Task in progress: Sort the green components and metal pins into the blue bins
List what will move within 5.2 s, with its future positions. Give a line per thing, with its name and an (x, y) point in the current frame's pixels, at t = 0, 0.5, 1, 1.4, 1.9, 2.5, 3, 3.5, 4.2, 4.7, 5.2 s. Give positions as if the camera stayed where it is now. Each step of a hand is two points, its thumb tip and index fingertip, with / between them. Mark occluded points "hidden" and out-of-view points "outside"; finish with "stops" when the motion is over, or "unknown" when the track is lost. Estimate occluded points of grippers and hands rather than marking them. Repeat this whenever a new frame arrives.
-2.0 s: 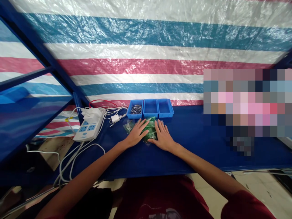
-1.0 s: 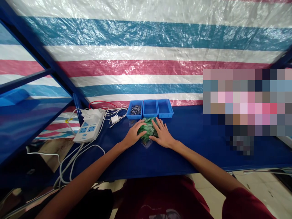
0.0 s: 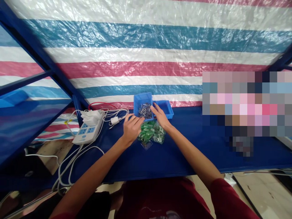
blue plastic bin: (143, 106) (153, 108) (150, 109) (148, 110) (148, 110) (148, 108) (153, 103) (127, 102) (136, 108) stops
pile of bagged green components: (151, 133) (151, 133) (151, 133) (151, 133) (151, 133) (151, 133) (151, 133) (151, 133) (150, 131) (143, 135) (148, 133)
heap of metal pins: (145, 111) (153, 114) hidden hidden hidden hidden (148, 126) (150, 127) (153, 128) (143, 129) (147, 128)
left hand: (144, 121)/(147, 120) (145, 115)/(136, 106) (151, 117)/(142, 108) (157, 121)/(154, 110) (150, 118)/(142, 109) (150, 118)/(142, 109) (138, 110)/(135, 104) (119, 105)/(119, 104) (128, 108)/(128, 108) (131, 110)/(131, 108) (136, 124)/(132, 118)
right hand: (151, 107)/(152, 102) (156, 110)/(164, 99) (151, 116)/(158, 103) (149, 119)/(154, 104) (149, 119)/(152, 107) (151, 119)/(154, 106) (158, 105)/(165, 96) (138, 116)/(138, 116) (127, 131)/(136, 122) (147, 125)/(147, 123) (157, 128)/(161, 122)

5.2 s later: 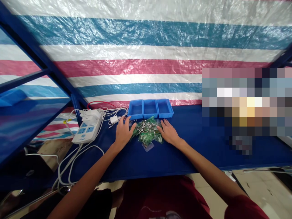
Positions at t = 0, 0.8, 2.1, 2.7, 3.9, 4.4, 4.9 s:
left hand: (135, 124)/(131, 117) (147, 133)/(145, 121) (146, 139)/(147, 123) (144, 124)/(142, 115) (147, 137)/(150, 123) (148, 136)/(147, 121) (148, 141)/(146, 121)
right hand: (157, 127)/(161, 121) (150, 134)/(156, 121) (153, 133)/(155, 120) (154, 121)/(159, 112) (153, 133)/(152, 122) (151, 134)/(155, 119) (151, 134)/(155, 119)

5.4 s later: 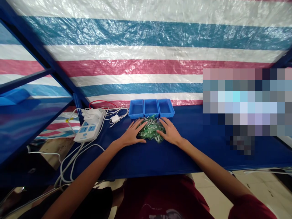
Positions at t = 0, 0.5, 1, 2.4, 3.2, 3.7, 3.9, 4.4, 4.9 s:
single metal pin: hidden hidden hidden (148, 115) (150, 115) (149, 116) (149, 116) (148, 117) (143, 111)
left hand: (146, 141)/(147, 122) (144, 114)/(146, 113) (146, 116)/(148, 116) (146, 115)/(146, 116) (146, 116)/(145, 118) (147, 117)/(148, 118) (146, 116)/(148, 116) (146, 116)/(146, 119) (138, 111)/(140, 116)
right hand: (156, 131)/(158, 120) (156, 123)/(154, 124) (157, 123)/(155, 124) (151, 113)/(151, 117) (151, 115)/(151, 120) (154, 113)/(154, 118) (152, 116)/(150, 117) (151, 116)/(151, 122) (153, 115)/(150, 114)

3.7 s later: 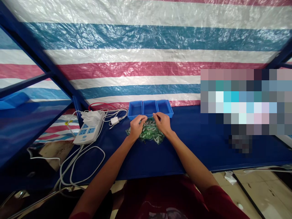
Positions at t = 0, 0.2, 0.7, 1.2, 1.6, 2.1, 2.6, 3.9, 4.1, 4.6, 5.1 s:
single metal pin: (148, 117) (148, 117) (147, 118) (141, 112) hidden hidden hidden hidden hidden hidden hidden
left hand: (146, 118)/(147, 119) (145, 118)/(147, 117) (145, 117)/(145, 120) (137, 112)/(139, 117) (141, 113)/(141, 114) (147, 125)/(145, 126) (146, 124)/(145, 126) (147, 118)/(146, 120) (146, 117)/(145, 118) (146, 118)/(148, 118) (148, 119)/(146, 117)
right hand: (153, 114)/(153, 119) (151, 117)/(149, 118) (150, 117)/(150, 123) (152, 116)/(149, 115) (151, 119)/(149, 120) (156, 120)/(153, 120) (154, 119)/(152, 121) (150, 117)/(150, 121) (150, 117)/(151, 122) (154, 114)/(154, 120) (151, 116)/(150, 119)

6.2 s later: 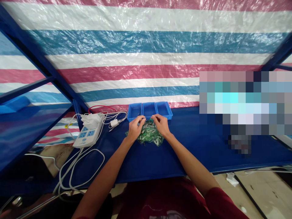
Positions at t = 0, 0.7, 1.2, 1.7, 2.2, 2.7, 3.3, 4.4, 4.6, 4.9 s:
single metal pin: (148, 118) (147, 119) (136, 110) hidden hidden hidden hidden hidden hidden hidden
left hand: (145, 119)/(145, 119) (144, 119)/(146, 117) (134, 112)/(134, 109) (144, 119)/(146, 118) (145, 121)/(147, 120) (146, 121)/(147, 121) (145, 122)/(147, 120) (146, 121)/(147, 119) (146, 121)/(147, 120) (144, 120)/(146, 121)
right hand: (153, 116)/(151, 120) (148, 120)/(148, 121) (151, 118)/(150, 122) (148, 127)/(149, 125) (152, 125)/(150, 125) (155, 125)/(151, 126) (154, 125)/(152, 126) (153, 116)/(152, 117) (151, 118)/(151, 118) (150, 119)/(150, 120)

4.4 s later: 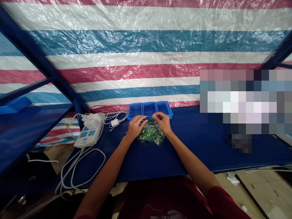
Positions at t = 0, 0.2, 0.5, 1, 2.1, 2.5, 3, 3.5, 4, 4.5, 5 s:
single metal pin: (151, 117) (149, 118) (148, 119) (148, 118) (148, 119) (148, 120) (138, 109) hidden hidden hidden hidden
green component in clear bag: hidden hidden hidden hidden hidden hidden hidden (152, 122) (152, 116) (151, 121) (148, 120)
left hand: (147, 121)/(147, 118) (147, 121)/(148, 120) (144, 119)/(146, 121) (146, 119)/(145, 119) (146, 120)/(147, 117) (145, 119)/(146, 121) (135, 113)/(137, 112) (141, 117)/(142, 117) (144, 118)/(146, 114) (149, 122)/(149, 114) (147, 119)/(140, 122)

